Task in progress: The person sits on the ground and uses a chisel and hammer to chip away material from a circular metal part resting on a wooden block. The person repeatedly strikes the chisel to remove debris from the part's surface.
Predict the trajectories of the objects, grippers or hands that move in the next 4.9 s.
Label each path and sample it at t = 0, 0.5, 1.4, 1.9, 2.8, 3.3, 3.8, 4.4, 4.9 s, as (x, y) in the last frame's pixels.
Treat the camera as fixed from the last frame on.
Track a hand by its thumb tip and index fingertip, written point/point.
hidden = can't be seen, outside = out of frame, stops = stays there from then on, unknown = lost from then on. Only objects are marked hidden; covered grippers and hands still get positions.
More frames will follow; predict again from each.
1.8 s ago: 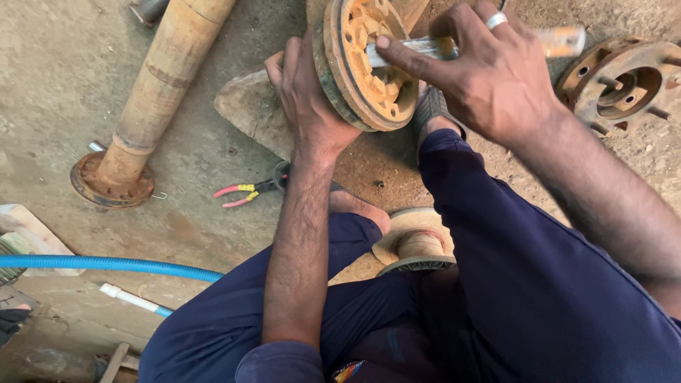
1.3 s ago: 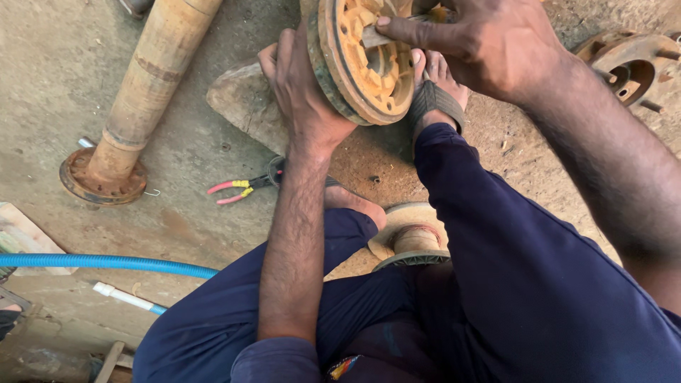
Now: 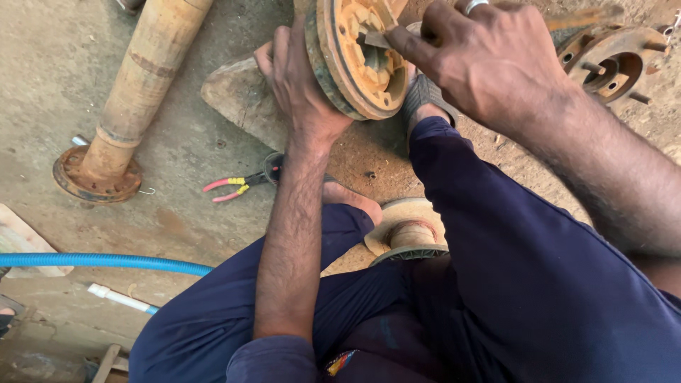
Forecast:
rusty round metal housing: (358, 49) (360, 51) (359, 51) (357, 52) (355, 53) (349, 58) (357, 60) (368, 59) (377, 52)
flat rusty metal chisel blade: (490, 28) (484, 38) (477, 33) (483, 47) (469, 43) (466, 76) (465, 78) (459, 61) (478, 44)
left hand: (391, 74)/(330, 20) (391, 74)/(328, 22) (391, 72)/(326, 22) (389, 72)/(326, 24) (382, 80)/(313, 32) (380, 81)/(323, 36) (377, 75)/(329, 28) (383, 71)/(341, 21) (375, 53)/(348, 18)
right hand: (436, 47)/(398, 30) (440, 45)/(401, 32) (427, 39)/(385, 34) (443, 65)/(385, 38) (430, 75)/(391, 27) (437, 91)/(395, 45) (416, 80)/(396, 48) (425, 59)/(391, 11) (427, 55)/(396, 17)

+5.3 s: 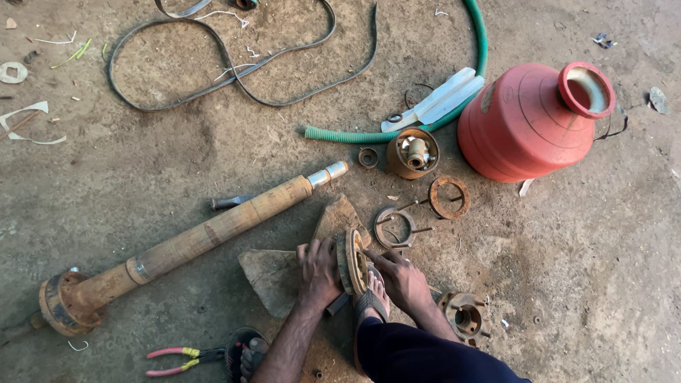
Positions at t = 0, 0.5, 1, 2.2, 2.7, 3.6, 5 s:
flat rusty metal chisel blade: (400, 270) (403, 272) (415, 260) (405, 274) (401, 271) (400, 273) (390, 278)
right hand: (376, 270)/(366, 249) (378, 265)/(374, 242) (404, 253)/(435, 217) (383, 272)/(390, 236) (386, 269)/(381, 239) (385, 272)/(376, 251) (371, 262)/(360, 244)

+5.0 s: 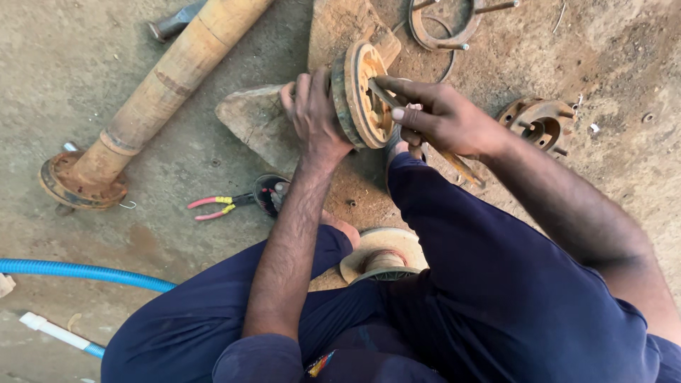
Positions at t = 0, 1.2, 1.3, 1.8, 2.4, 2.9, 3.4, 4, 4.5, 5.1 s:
flat rusty metal chisel blade: (426, 133) (454, 79) (451, 73) (456, 81) (459, 106) (460, 97) (454, 121) (467, 103) (453, 97) (456, 107)
right hand: (395, 113)/(380, 77) (434, 97)/(382, 109) (430, 94)/(381, 105) (424, 94)/(384, 89) (408, 103)/(393, 88) (408, 97)/(398, 86) (410, 119)/(391, 103) (420, 94)/(410, 82) (405, 88)/(397, 76) (404, 99)/(395, 85)

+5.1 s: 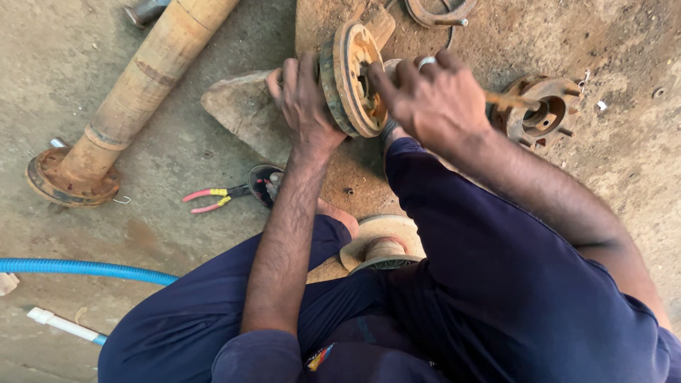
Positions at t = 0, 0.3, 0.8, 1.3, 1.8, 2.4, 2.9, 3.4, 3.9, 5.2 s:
flat rusty metal chisel blade: (452, 88) (456, 90) (448, 88) (437, 75) (464, 61) (429, 54) (455, 49) (434, 59) (424, 63) (468, 84)
left hand: (372, 87)/(328, 56) (371, 87)/(328, 57) (373, 88)/(328, 56) (373, 84)/(329, 55) (379, 92)/(337, 48) (380, 94)/(334, 43) (377, 92)/(332, 49) (377, 89)/(327, 46) (381, 92)/(334, 46) (381, 93)/(333, 47)
right hand: (397, 83)/(387, 68) (402, 89)/(387, 74) (407, 80)/(377, 71) (406, 63)/(378, 60) (433, 50)/(417, 34) (395, 62)/(397, 54) (404, 60)/(409, 57) (399, 68)/(398, 61) (396, 69)/(399, 68) (450, 74)/(423, 58)

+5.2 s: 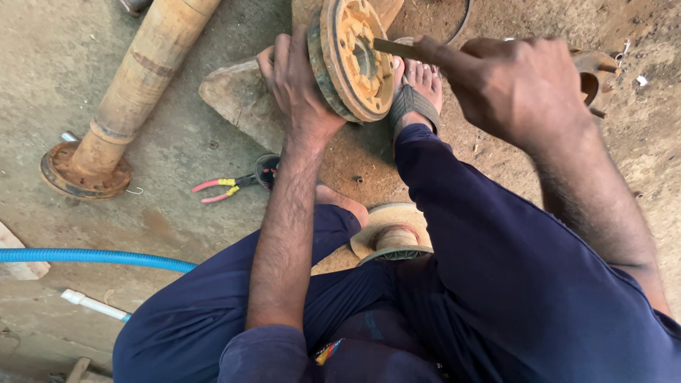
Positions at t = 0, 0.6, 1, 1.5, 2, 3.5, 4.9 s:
flat rusty metal chisel blade: (473, 66) (452, 51) (458, 65) (462, 51) (461, 46) (448, 55) (448, 55)
left hand: (381, 78)/(326, 30) (380, 76)/(321, 31) (376, 75)/(326, 32) (377, 78)/(326, 40) (377, 78)/(325, 39) (376, 76)/(321, 27) (380, 77)/(315, 20)
right hand: (454, 55)/(423, 38) (434, 45)/(406, 21) (456, 48)/(415, 33) (446, 55)/(412, 33) (439, 54)/(404, 32) (369, 112)/(359, 98) (419, 34)/(410, 14)

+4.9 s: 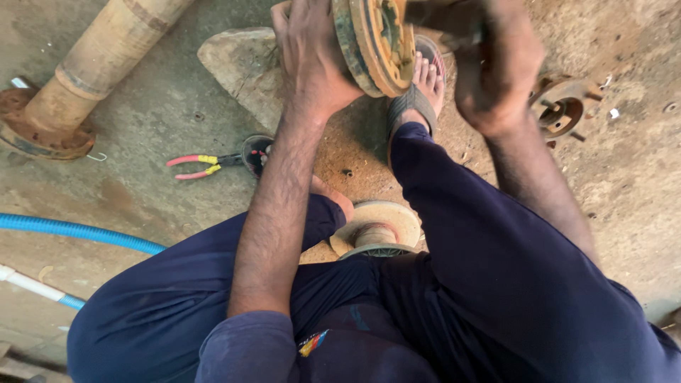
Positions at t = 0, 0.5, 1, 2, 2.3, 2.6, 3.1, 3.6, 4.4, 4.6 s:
dark square metal bar with flat head: (447, 18) (464, 23) (431, 39) (450, 38) (432, 33) (471, 32) (447, 26) (526, 15) outside outside
right hand: (462, 20)/outside (467, 31)/(481, 4) (452, 38)/(441, 17) (447, 40)/(453, 26) (429, 34)/(445, 11) (466, 41)/(509, 36) (440, 31)/(457, 30) (487, 44)/(599, 16) outside outside

